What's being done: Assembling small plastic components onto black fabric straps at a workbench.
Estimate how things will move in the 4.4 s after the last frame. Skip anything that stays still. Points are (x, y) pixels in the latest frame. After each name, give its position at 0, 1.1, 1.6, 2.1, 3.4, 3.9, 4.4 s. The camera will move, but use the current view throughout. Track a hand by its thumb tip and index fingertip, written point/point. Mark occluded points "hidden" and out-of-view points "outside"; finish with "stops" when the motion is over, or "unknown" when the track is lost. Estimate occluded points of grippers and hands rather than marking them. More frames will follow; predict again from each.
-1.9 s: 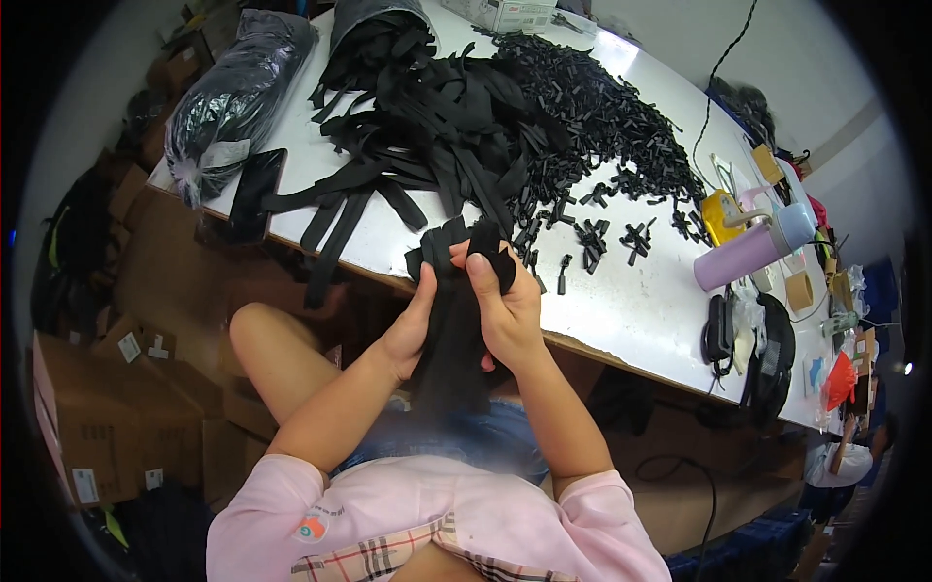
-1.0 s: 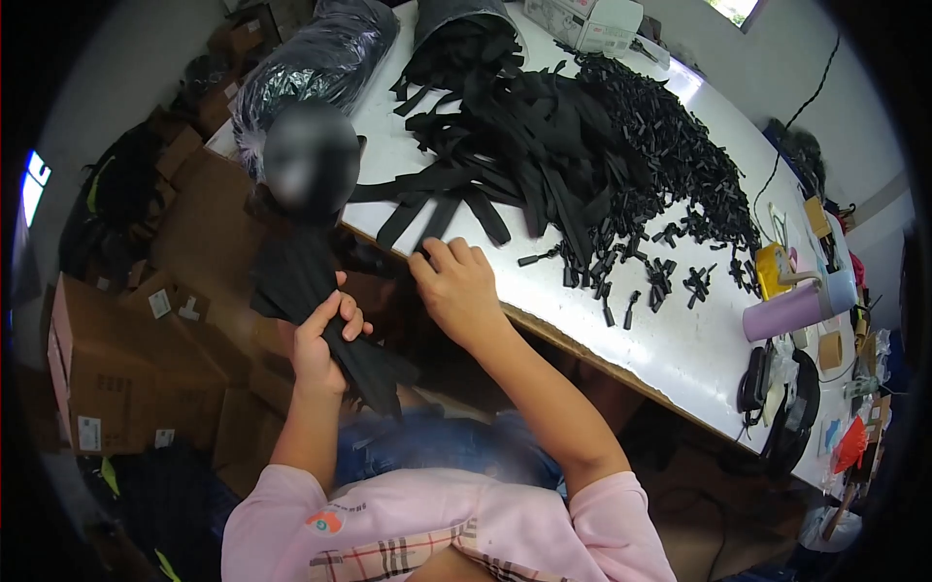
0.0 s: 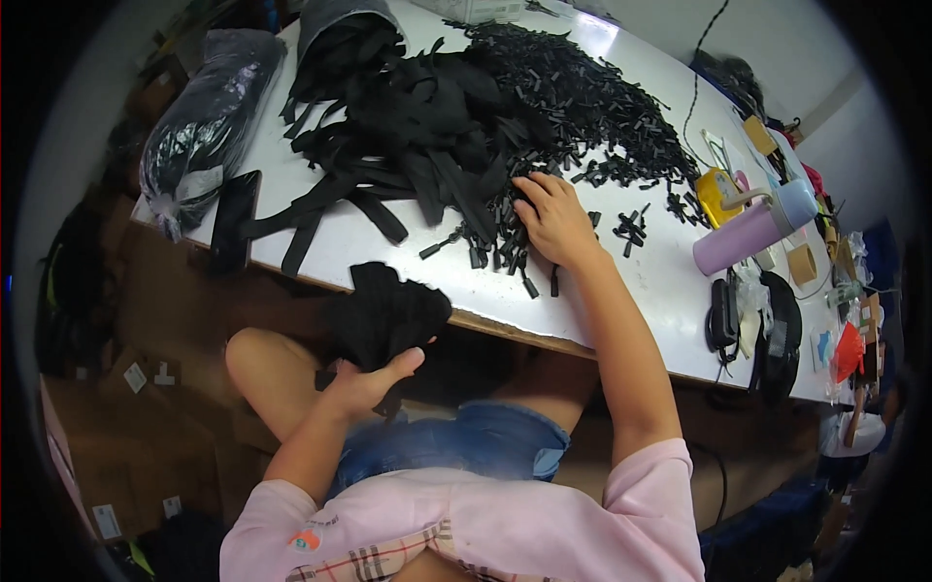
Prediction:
bundle of black fabric straps: (382, 320) (409, 309) (412, 315) (408, 303) (393, 330) (406, 316) (417, 320)
left hand: (419, 349)/(424, 332) (450, 338)/(456, 333) (444, 340)/(453, 327) (446, 342)/(451, 337) (443, 344)/(440, 332) (448, 342)/(446, 325) (459, 345)/(457, 328)
right hand: (522, 202)/(522, 181) (482, 335)/(481, 339) (472, 433)/(472, 420) (549, 287)/(559, 258) (479, 318)/(482, 302) (493, 320)/(489, 307) (503, 328)/(504, 315)

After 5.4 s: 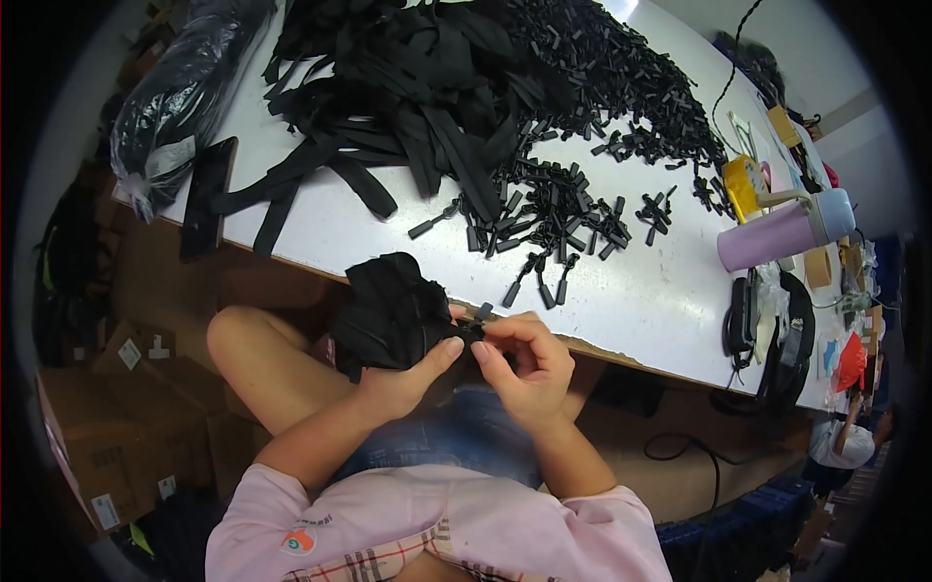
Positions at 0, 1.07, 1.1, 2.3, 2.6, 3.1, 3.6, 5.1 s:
bundle of black fabric straps: (393, 316) (400, 330) (399, 333) (395, 316) (402, 338) (384, 306) (414, 304) (426, 329)
black plastic zipper pull: (478, 320) (469, 337) (469, 331) (462, 363) (470, 349) hidden hidden hidden
black plastic zipper pull: (564, 282) (564, 282) (564, 282) (564, 282) (564, 282) (564, 282) (575, 268) (490, 348)
left hand: (456, 344)/(458, 318) (461, 361)/(464, 336) (462, 363)/(464, 340) (461, 368)/(447, 351) (462, 354)/(463, 334) (445, 337)/(439, 322) (457, 348)/(454, 320) (465, 358)/(465, 342)
right hand: (481, 346)/(487, 330) (472, 361)/(471, 360) (471, 362)/(470, 361) (474, 358)/(471, 355) (480, 354)/(473, 348) (535, 287)/(558, 277) (576, 260)/(582, 255) (500, 343)/(491, 343)

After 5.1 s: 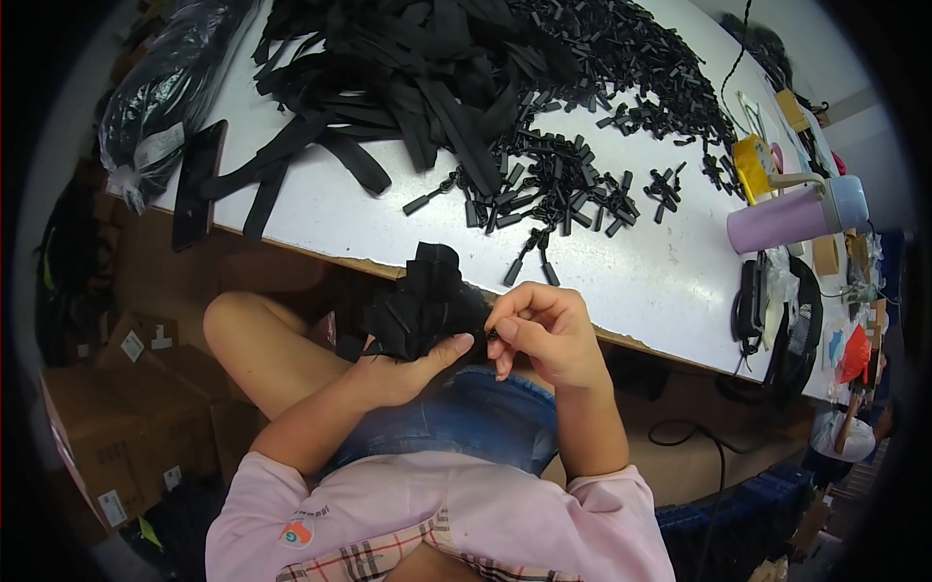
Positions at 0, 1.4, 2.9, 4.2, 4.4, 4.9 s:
bundle of black fabric straps: (422, 310) (388, 293) (409, 313) (438, 336) (404, 319) (432, 274)
black plastic zipper pull: (488, 332) (477, 341) (485, 333) (495, 349) (477, 339) (474, 334)
left hand: (463, 341)/(463, 323) (462, 343)/(468, 317) (471, 350)/(465, 323) (470, 356)/(471, 344) (468, 352)/(461, 341) (459, 332)/(460, 309)
right hand: (500, 325)/(491, 324) (485, 348)/(486, 340) (483, 344)/(486, 336) (487, 349)/(492, 331) (484, 353)/(486, 335) (457, 336)/(458, 299)

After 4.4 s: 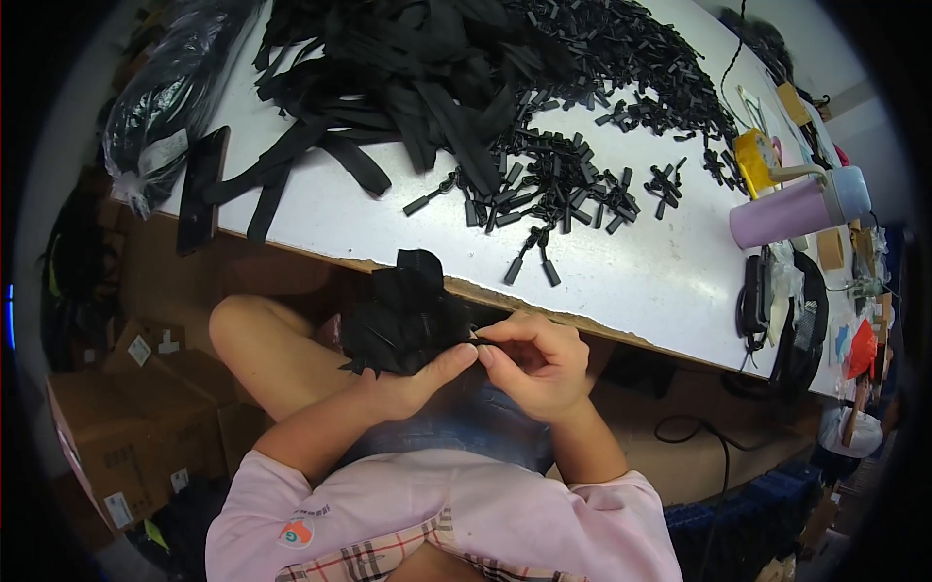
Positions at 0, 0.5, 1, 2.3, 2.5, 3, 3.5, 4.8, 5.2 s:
bundle of black fabric straps: (405, 319) (432, 274) (401, 288) (412, 268) (414, 291) (430, 303) (405, 291) (415, 304) (418, 305)
black plastic zipper pull: (549, 263) (549, 263) (549, 263) (564, 270) (490, 334) (491, 341) (491, 312) (481, 321) (480, 327)
left hand: (469, 351)/(462, 340) (460, 331)/(462, 308) (465, 338)/(456, 318) (466, 313)/(460, 287) (473, 330)/(469, 309) (474, 344)/(480, 319) (467, 330)/(469, 306) (467, 334)/(472, 302) (461, 334)/(463, 310)
right hand: (485, 351)/(486, 334) (458, 335)/(457, 298) (480, 330)/(483, 326) (555, 275)/(562, 267) (506, 333)/(495, 324) (505, 336)/(496, 329) (503, 314)/(519, 298) (482, 329)/(490, 327) (478, 340)/(477, 339)

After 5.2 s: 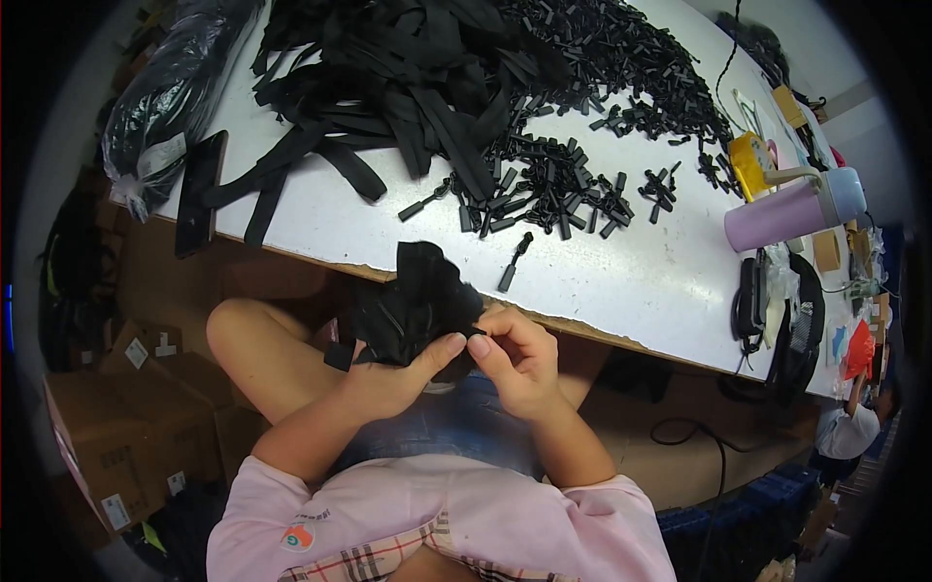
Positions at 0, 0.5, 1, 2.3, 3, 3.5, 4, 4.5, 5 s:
bundle of black fabric straps: (414, 308) (395, 291) (435, 288) (388, 271) (417, 303) (451, 306) (401, 292) (395, 291) (411, 287)
black plastic zipper pull: hidden hidden hidden (569, 254) (482, 299) (479, 332) (469, 313) (479, 334) (477, 319)
left hand: (456, 337)/(458, 314) (449, 318)/(442, 309) (467, 350)/(455, 329) (445, 310)/(436, 287) (470, 335)/(468, 312) (467, 340)/(473, 312) (460, 332)/(463, 309) (463, 336)/(465, 312) (468, 330)/(469, 305)
right hand: (473, 343)/(472, 342) (454, 366)/(464, 349) (459, 347)/(470, 335) (567, 263)/(579, 248) (491, 331)/(498, 315) (493, 338)/(493, 325) (483, 327)/(487, 315) (486, 338)/(489, 335) (481, 328)/(487, 323)

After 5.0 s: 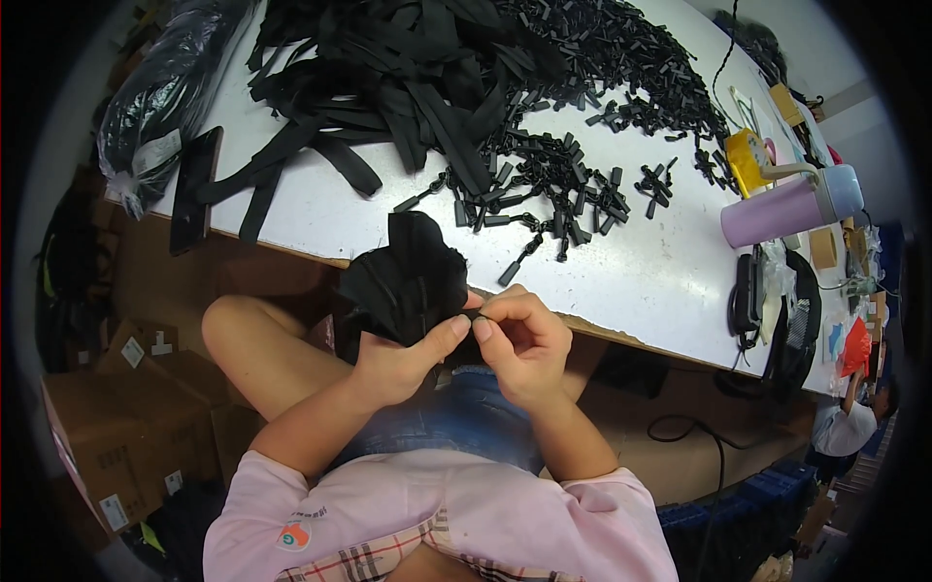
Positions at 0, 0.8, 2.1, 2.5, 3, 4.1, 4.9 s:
bundle of black fabric straps: (406, 282) (410, 290) (398, 270) (405, 339) (402, 263) (431, 270) (405, 282)
black plastic zipper pull: (473, 314) (474, 313) (461, 324) (465, 335) hidden hidden hidden
black plastic zipper pull: (518, 262) (518, 262) (518, 262) (518, 262) (524, 269) (503, 265) (476, 299)
left hand: (464, 325)/(465, 300) (467, 320)/(467, 297) (457, 332)/(453, 300) (465, 339)/(463, 322) (453, 302)/(451, 287) (477, 313)/(473, 292) (468, 314)/(465, 286)
right hand: (477, 324)/(483, 318) (477, 321)/(481, 317) (472, 328)/(478, 329) (477, 326)/(476, 326) (547, 240)/(558, 241) (524, 285)/(528, 277) (483, 314)/(489, 307)

